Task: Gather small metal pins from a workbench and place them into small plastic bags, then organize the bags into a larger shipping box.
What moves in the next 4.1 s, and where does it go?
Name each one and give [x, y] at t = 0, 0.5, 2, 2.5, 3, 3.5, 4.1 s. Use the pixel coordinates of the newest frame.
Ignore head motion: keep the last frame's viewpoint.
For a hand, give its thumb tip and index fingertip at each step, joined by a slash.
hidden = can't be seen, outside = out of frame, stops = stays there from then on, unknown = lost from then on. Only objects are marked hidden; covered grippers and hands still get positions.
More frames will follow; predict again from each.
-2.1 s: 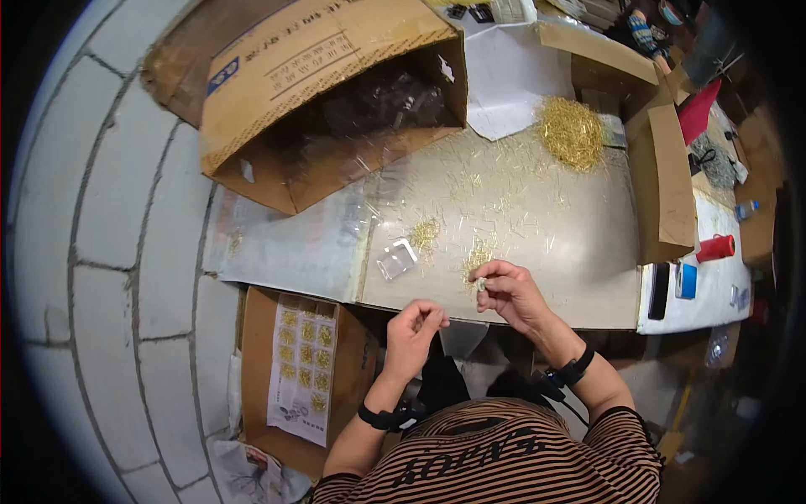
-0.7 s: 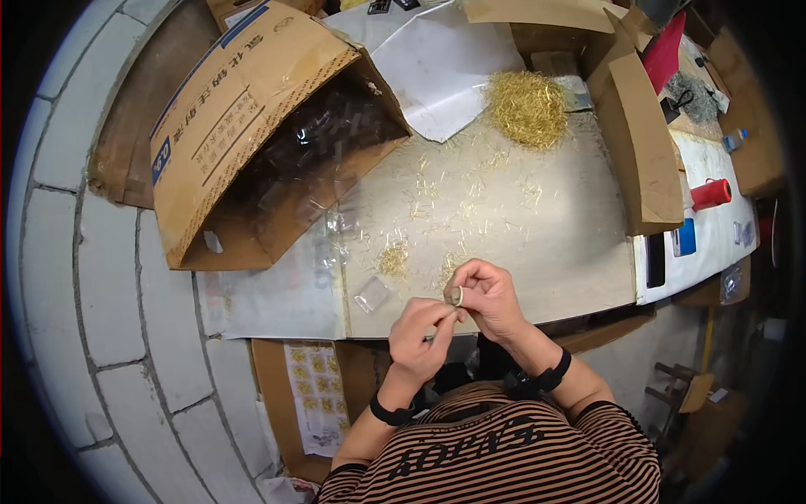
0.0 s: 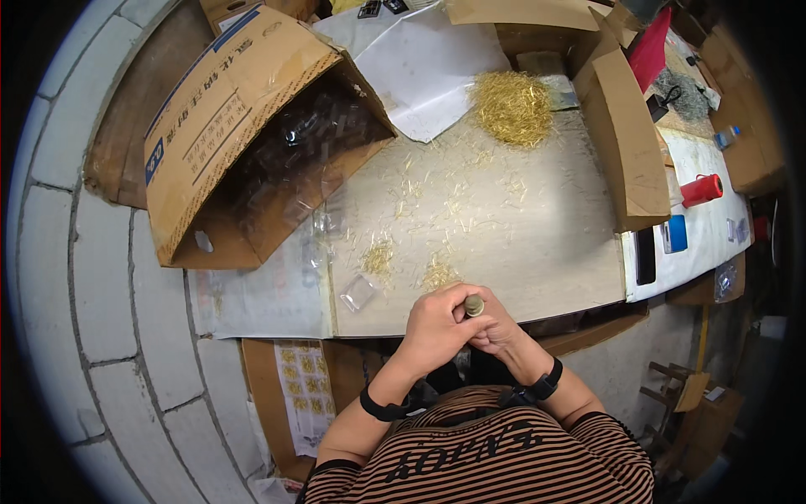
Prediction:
clear plastic blister tray: [358, 294] [358, 294] [358, 294] [358, 294] [358, 294] [345, 312] [339, 321]
left hand: [485, 319]/[485, 295] [493, 293]/[499, 278] [495, 284]/[497, 274] [519, 312]/[509, 279] [388, 316]/[385, 313] [339, 307]/[332, 305] [334, 307]/[330, 303]
right hand: [460, 301]/[452, 310] [507, 275]/[451, 282] [477, 274]/[473, 280] [537, 267]/[448, 256] [476, 294]/[473, 269] [462, 309]/[445, 280] [533, 237]/[540, 211]

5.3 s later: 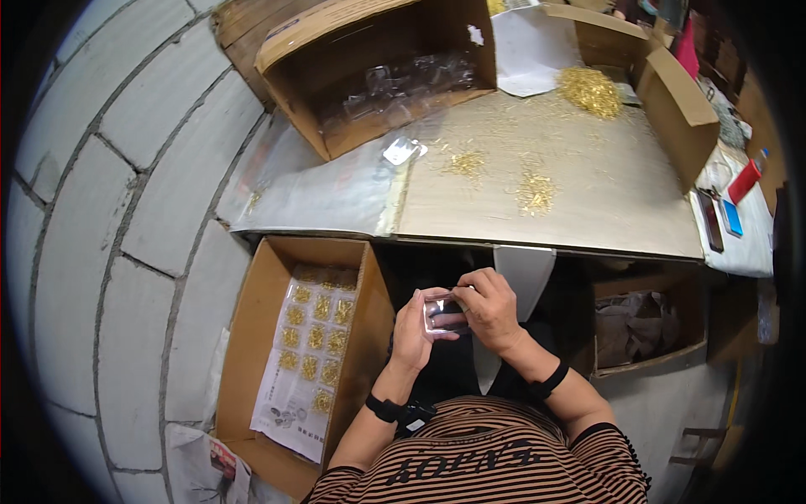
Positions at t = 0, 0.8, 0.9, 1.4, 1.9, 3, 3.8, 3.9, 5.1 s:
clear plastic blister tray: [445, 314] [436, 293] [440, 301] [441, 327] [482, 337] [507, 343] [505, 340] [505, 338] [492, 329]
clear plastic blister tray: hidden [430, 261] [410, 252] hidden hidden hidden hidden hidden hidden
small bunch of gold pins: [535, 192] [535, 192] [535, 192] [532, 192] [529, 192] [507, 340] [507, 337] [506, 336] [489, 333]
small bunch of gold pins: [465, 163] [465, 163] [465, 163] [475, 167] [496, 129] stops
left hand: [419, 292]/[445, 293] [416, 277]/[448, 281] [419, 280]/[449, 285] [422, 307]/[443, 307] [472, 313]/[487, 322] [493, 317]/[511, 323] [495, 315]/[511, 317] [495, 314]/[512, 317] [488, 311]/[500, 308]
right hand: [461, 299]/[461, 292] [443, 262]/[446, 253] [430, 235]/[434, 228] [479, 157]/[474, 151] [533, 186]/[537, 163] [568, 274]/[564, 257] [515, 246]/[513, 218] [513, 254]/[509, 226] [494, 349]/[501, 316]

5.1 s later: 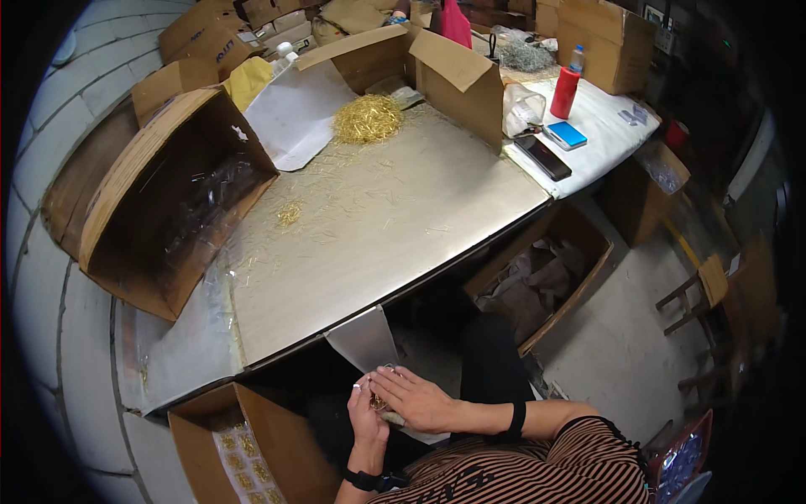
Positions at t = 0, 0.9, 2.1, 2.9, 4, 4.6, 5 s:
clear plastic blister tray: [382, 393] [382, 391] [214, 491] outside stops
clear plastic blister tray: hidden hidden hidden hidden [237, 345] [346, 417] [402, 390]
small bunch of gold pins: [379, 399] [381, 392] [214, 492] outside stops
small bunch of gold pins: [290, 214] [290, 214] [290, 214] [290, 214] [328, 222] [346, 243] [354, 264]
left hand: [365, 382]/[375, 372] [354, 388]/[374, 373] [205, 485]/[211, 477] outside [226, 334]/[220, 330] [329, 414]/[339, 407] [379, 373]/[399, 371]
right hand: [388, 413]/[374, 384] [406, 395]/[384, 372] [371, 379]/[345, 380] [307, 418]/[284, 418] [332, 192]/[329, 195] [338, 233]/[339, 201] [347, 257]/[349, 228]

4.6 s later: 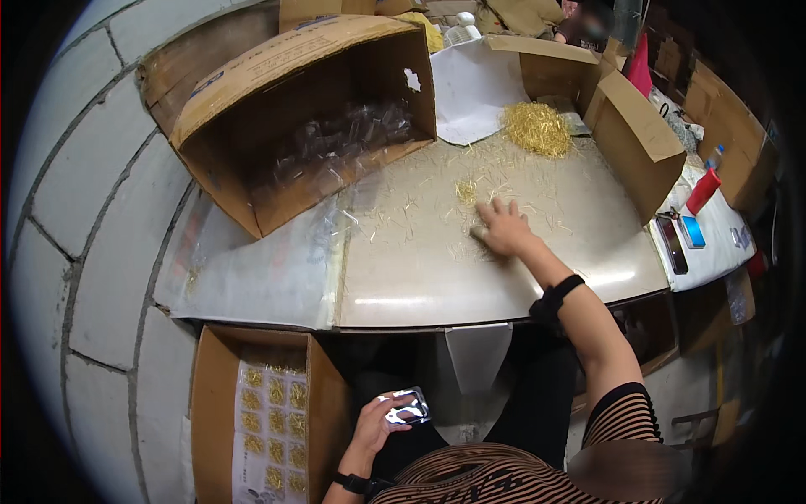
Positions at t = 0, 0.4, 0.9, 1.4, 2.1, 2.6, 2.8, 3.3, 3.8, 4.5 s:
clear plastic blister tray: [405, 407] [466, 401] [471, 406] [470, 407] [473, 404] [466, 404] [470, 403] [468, 400] [465, 407] [448, 416]
small bunch of gold pins: [484, 239] [490, 266] [500, 277] [510, 287] [510, 287] [506, 281] [495, 320] [468, 391] [464, 404] [448, 415]
left hand: [391, 398]/[403, 394] [455, 376]/[471, 382] [456, 377]/[475, 380] [457, 378]/[475, 382] [460, 377]/[476, 382] [455, 379]/[473, 383] [453, 374]/[472, 376] [452, 377]/[473, 381] [451, 383]/[470, 391] [433, 389]/[452, 391]
right hand: [482, 227]/[494, 195] [489, 257]/[500, 229] [476, 261]/[486, 231] [498, 231]/[493, 220] [510, 179]/[510, 164] [513, 256]/[514, 232] [462, 307]/[466, 277] [529, 381]/[516, 368] [485, 417]/[468, 397] [461, 424]/[449, 401]

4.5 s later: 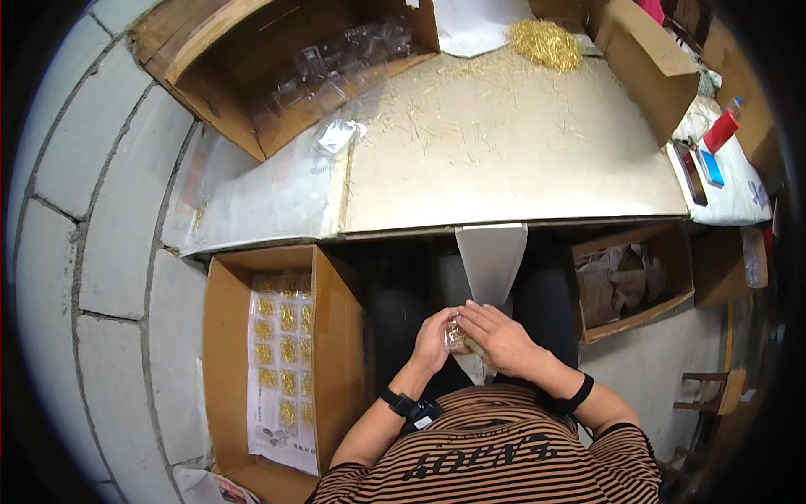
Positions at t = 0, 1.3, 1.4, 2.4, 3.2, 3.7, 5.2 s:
clear plastic blister tray: [460, 335] [482, 322] [487, 320] [476, 328] [475, 325] [461, 319] [465, 307]
small bunch of gold pins: [460, 336] [480, 322] [487, 320] [471, 330] [474, 323] [456, 319] [464, 306]
left hand: [444, 306]/[463, 309] [465, 296]/[480, 297] [473, 292]/[491, 296] [464, 299]/[478, 302] [455, 305]/[474, 302] [440, 301]/[464, 299] [461, 308]/[458, 294]
right hand: [473, 343]/[460, 317] [480, 242]/[469, 215] [501, 289]/[485, 257] [489, 331]/[483, 310] [475, 337]/[468, 303] [468, 341]/[465, 304] [491, 311]/[491, 301]

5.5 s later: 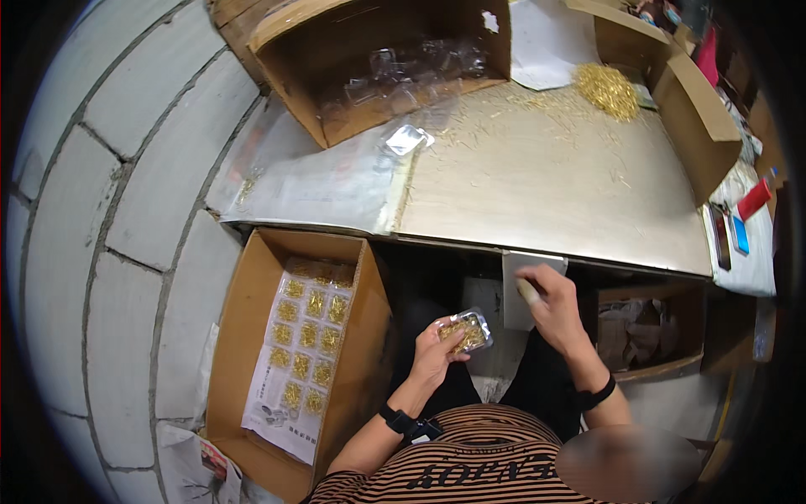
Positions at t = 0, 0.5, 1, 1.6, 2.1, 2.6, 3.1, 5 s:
clear plastic blister tray: [465, 333] [447, 333] [505, 345] [498, 355] [496, 341] [453, 315] [255, 373] hidden
small bunch of gold pins: [462, 334] [445, 333] [504, 344] [497, 355] [495, 341] [450, 317] [255, 373] hidden
left hand: [463, 330]/[462, 319] [444, 329]/[444, 319] [491, 319]/[505, 326] [487, 330]/[501, 342] [482, 317]/[497, 325] [428, 292]/[445, 297] [236, 365]/[243, 364] [401, 152]/[380, 143]
right hand: [517, 284]/[515, 275] [466, 197]/[453, 180] [525, 254]/[515, 230] [536, 355]/[533, 335] [518, 356]/[513, 331] [500, 323]/[498, 296] [513, 313]/[500, 293] [505, 156]/[502, 133]

